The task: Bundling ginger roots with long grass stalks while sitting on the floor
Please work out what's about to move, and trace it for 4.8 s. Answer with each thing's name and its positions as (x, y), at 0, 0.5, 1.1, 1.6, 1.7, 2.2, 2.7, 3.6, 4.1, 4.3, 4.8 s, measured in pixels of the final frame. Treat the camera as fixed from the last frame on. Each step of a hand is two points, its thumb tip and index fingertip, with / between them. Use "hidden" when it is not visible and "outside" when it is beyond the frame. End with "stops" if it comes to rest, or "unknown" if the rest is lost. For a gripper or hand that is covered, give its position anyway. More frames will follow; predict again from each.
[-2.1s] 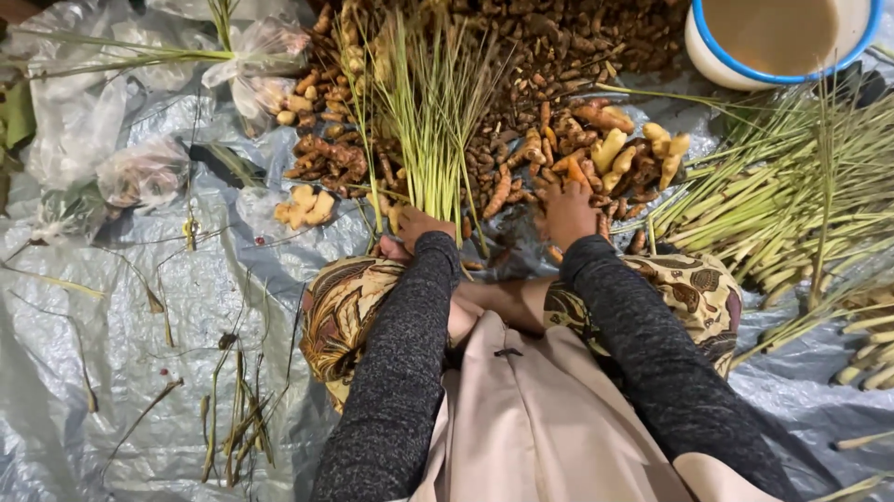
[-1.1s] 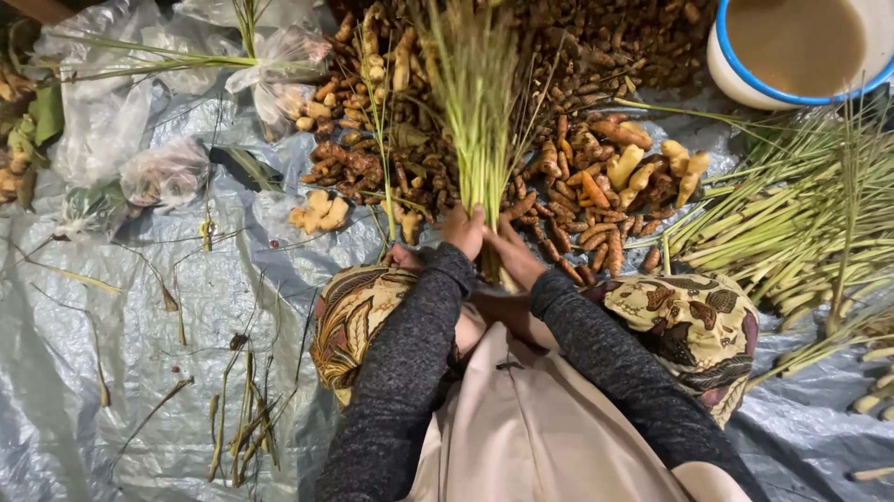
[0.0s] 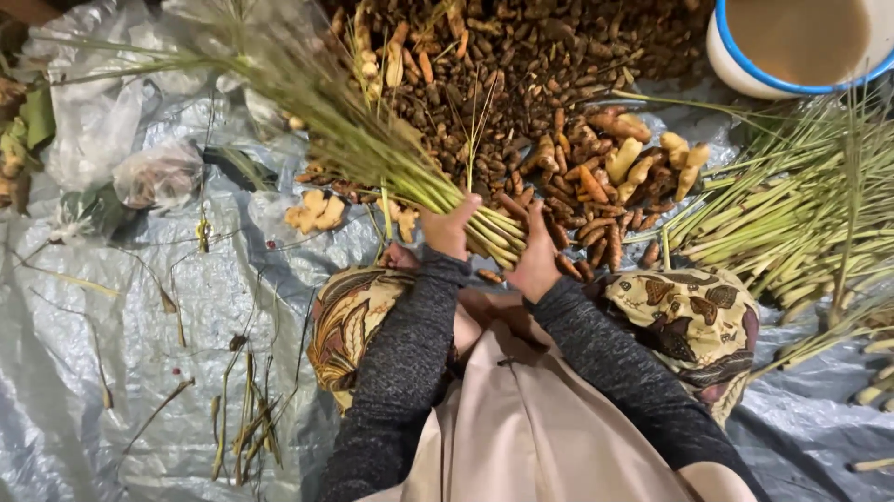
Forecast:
large bunch of lemongrass stalks: (384, 160) (398, 137) (372, 135) (396, 130) (404, 128) (407, 129) (417, 127) (441, 128) (450, 131) (439, 134) (424, 140)
clump of dark leaves: hidden hidden hidden hidden hidden hidden (674, 142) (647, 168) (599, 160) (665, 183) hidden
branched pale ginger root: (636, 177) (636, 177) hidden hidden hidden (622, 141) (598, 122) (598, 122) (546, 156) (544, 165) (544, 165)
knobby pale ginger root: (684, 153) (684, 153) (659, 140) (638, 127) (626, 124) (630, 119) (629, 124) (629, 124) (622, 122) (622, 131) (622, 131)
short yellow ginger piece: (623, 159) (623, 159) (623, 159) (592, 153) (579, 150) (572, 150) (572, 150) (574, 136) (575, 129) stops
long reddish root: (620, 124) (620, 124) (620, 124) (603, 114) (591, 112) (592, 115) (592, 115) (592, 115) (558, 105) (560, 112) (560, 112)
left hand: (466, 203)/(430, 196) (497, 207)/(469, 188) (447, 206)/(420, 193) (472, 187)/(445, 171) (469, 193)/(443, 176) (458, 200)/(433, 181) (466, 200)/(441, 181) (493, 198)/(474, 178) (495, 203)/(476, 182) (488, 196)/(467, 179) (482, 199)/(455, 178)
right hand: (542, 197)/(502, 194) (548, 191)/(494, 189) (630, 143)/(655, 127) (607, 165)/(642, 140) (592, 172)/(624, 139) (617, 194)/(653, 115) (684, 150)/(679, 140) (693, 140)/(682, 141) (634, 129)/(619, 120) (666, 148)/(662, 151) (596, 226)/(608, 180)

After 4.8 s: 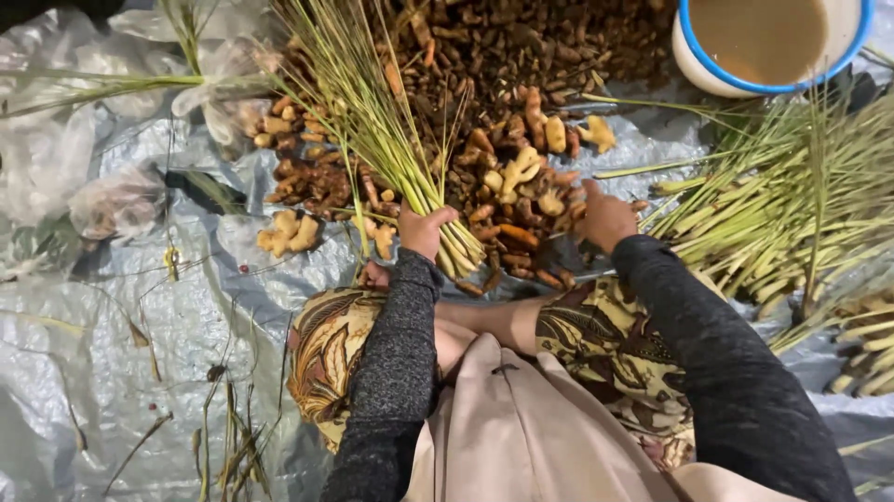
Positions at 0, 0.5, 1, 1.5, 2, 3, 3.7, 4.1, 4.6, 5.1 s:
large bunch of lemongrass stalks: (395, 153) (387, 158) (418, 161) (434, 165) (439, 165) (438, 173) (436, 175) (433, 182) (433, 182) (424, 198)
left hand: (459, 211)/(431, 190) (437, 210)/(411, 193) (460, 226)/(437, 210) (470, 238)/(421, 207) (473, 237)/(430, 209) (464, 241)/(441, 229) (457, 247)/(450, 251) (453, 249)/(447, 237) (467, 250)/(458, 243) (513, 275)/(508, 257)
right hand: (577, 229)/(586, 181) (586, 240)/(590, 241) (569, 225)/(583, 212) (575, 208)/(591, 197) (572, 218)/(577, 220) (570, 196)/(580, 191) (534, 223)/(545, 221) (532, 233)/(530, 219) (495, 266)/(495, 263) (496, 308)/(508, 315)

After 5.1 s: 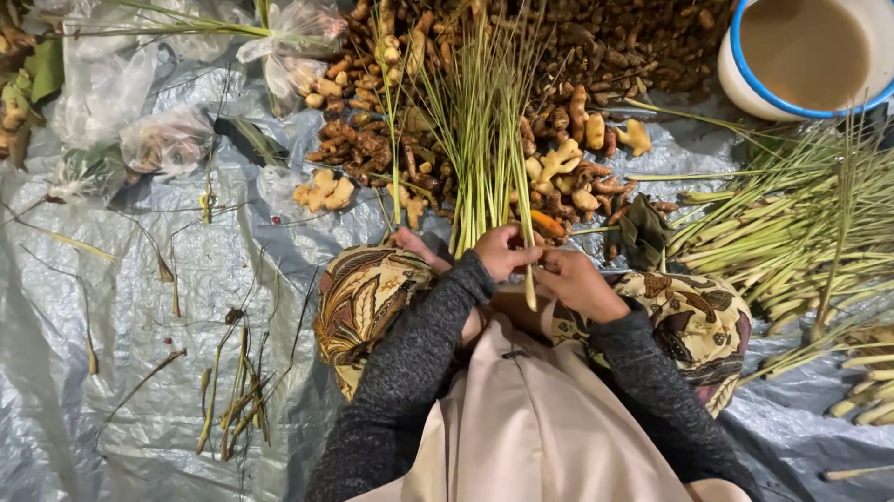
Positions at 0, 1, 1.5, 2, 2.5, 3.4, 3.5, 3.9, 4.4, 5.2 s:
small lemongrass bundle: (522, 188) (413, 149) (448, 159) (482, 175) (445, 167) (448, 168) (451, 166) (474, 170) (431, 184) (464, 199)
left hand: (544, 252)/(539, 237) (478, 197)/(479, 196) (476, 215)/(471, 219) (506, 232)/(503, 232) (495, 206)/(494, 204) (472, 210)/(461, 223) (476, 212)/(464, 226) (502, 231)/(499, 232) (480, 199)/(482, 201) (513, 212)/(512, 213)
right hand: (527, 277)/(537, 285) (521, 242)/(525, 254) (510, 247)/(512, 246) (508, 252)/(521, 251) (503, 246)/(510, 235) (515, 245)/(518, 235) (519, 239)/(520, 233) (511, 248)/(508, 243) (571, 210)/(541, 217) (575, 199)/(573, 190)

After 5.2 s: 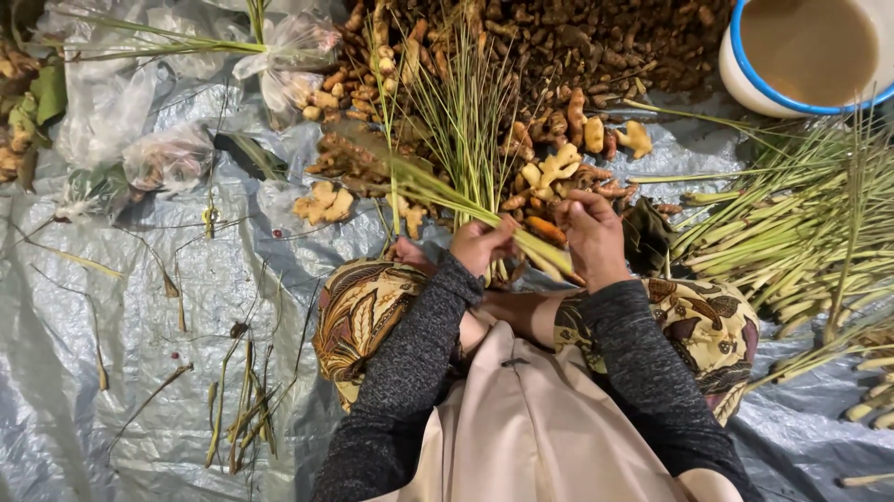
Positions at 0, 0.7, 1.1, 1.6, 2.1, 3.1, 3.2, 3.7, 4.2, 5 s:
small lemongrass bundle: (461, 206) (473, 207) (461, 204) (405, 216) (429, 226) (417, 202) (416, 211) (399, 225) (424, 223) (441, 203)
left hand: (510, 219)/(510, 219) (525, 236)/(523, 230) (510, 221)/(507, 221) (457, 203)/(455, 207) (478, 219)/(473, 222) (468, 200)/(463, 201) (468, 200)/(464, 201) (448, 199)/(447, 203) (462, 205)/(460, 208) (505, 229)/(500, 229)
right hand: (573, 205)/(571, 195) (535, 230)/(537, 215) (576, 214)/(573, 209) (508, 262)/(510, 256) (489, 267)/(495, 271) (508, 247)/(523, 252) (488, 280)/(496, 274) (492, 261)/(494, 246) (543, 232)/(542, 209) (559, 239)/(565, 180)

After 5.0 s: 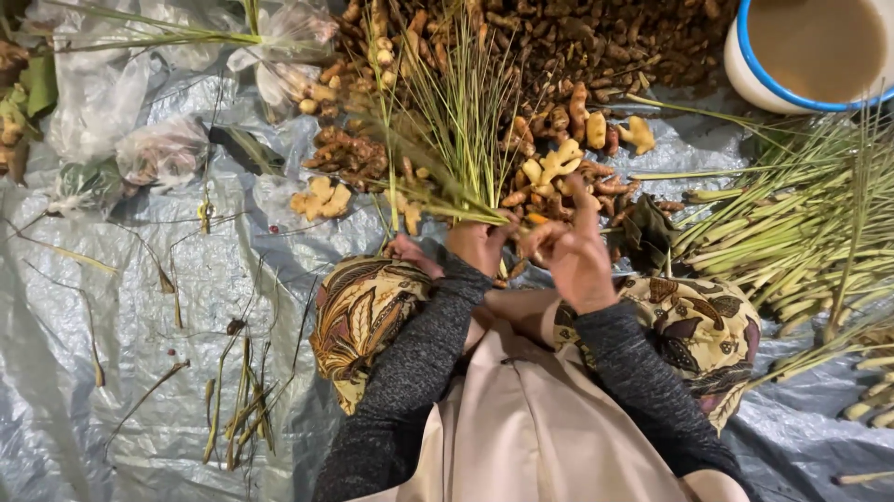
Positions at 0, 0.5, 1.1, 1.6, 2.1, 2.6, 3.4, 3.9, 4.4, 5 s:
small lemongrass bundle: (440, 199) (430, 212) (425, 209) (439, 176) (473, 150) (480, 154) (548, 147) stops
left hand: (506, 227)/(500, 227) (475, 205)/(474, 210) (498, 210)/(494, 211) (499, 218)/(495, 215) (514, 221)/(507, 225) (524, 220)/(515, 203) (470, 220)/(463, 218) (472, 233)/(476, 241) (506, 220)/(507, 220) (509, 222)/(501, 213)
right hand: (562, 239)/(568, 178) (558, 238)/(551, 228) (577, 237)/(580, 181) (543, 233)/(545, 199) (511, 254)/(514, 255) (502, 258)/(501, 245) (536, 234)/(563, 212) (481, 242)/(493, 225) (507, 237)/(499, 233) (522, 239)/(519, 242)

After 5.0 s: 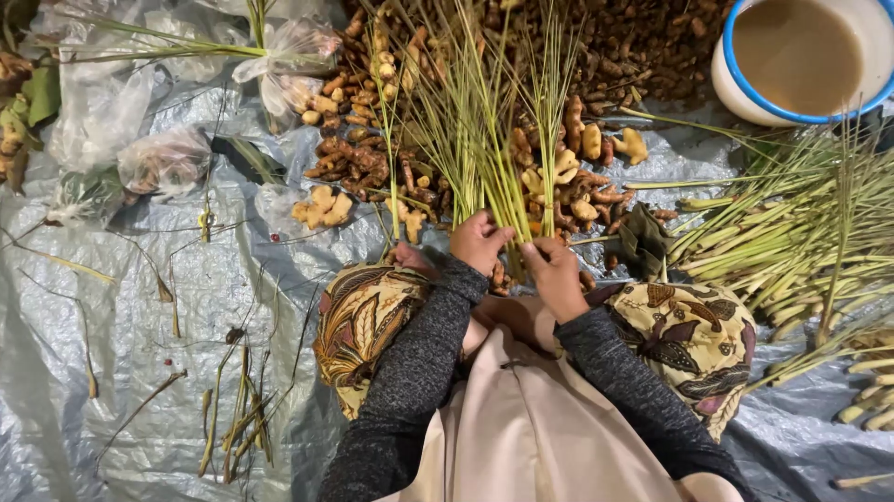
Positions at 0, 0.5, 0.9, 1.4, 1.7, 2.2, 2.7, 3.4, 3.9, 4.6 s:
small lemongrass bundle: (506, 181) (493, 190) (443, 175) (485, 182) (462, 182) (428, 192) (461, 195) (500, 230) (449, 236) (428, 255)
left hand: (512, 228)/(504, 219) (510, 230)/(501, 224) (467, 214)/(461, 209) (517, 224)/(512, 216) (508, 222)/(507, 214) (470, 199)/(472, 199) (497, 217)/(496, 215) (540, 251)/(539, 248) (503, 241)/(499, 243) (471, 243)/(471, 242)
right hand: (525, 244)/(522, 247) (519, 241)/(515, 242) (518, 232)/(512, 226) (517, 246)/(512, 262) (506, 267)/(511, 247) (600, 232)/(605, 233) (583, 227)/(593, 228) (629, 252)/(620, 263) (537, 304)/(537, 294) (520, 321)/(516, 316)

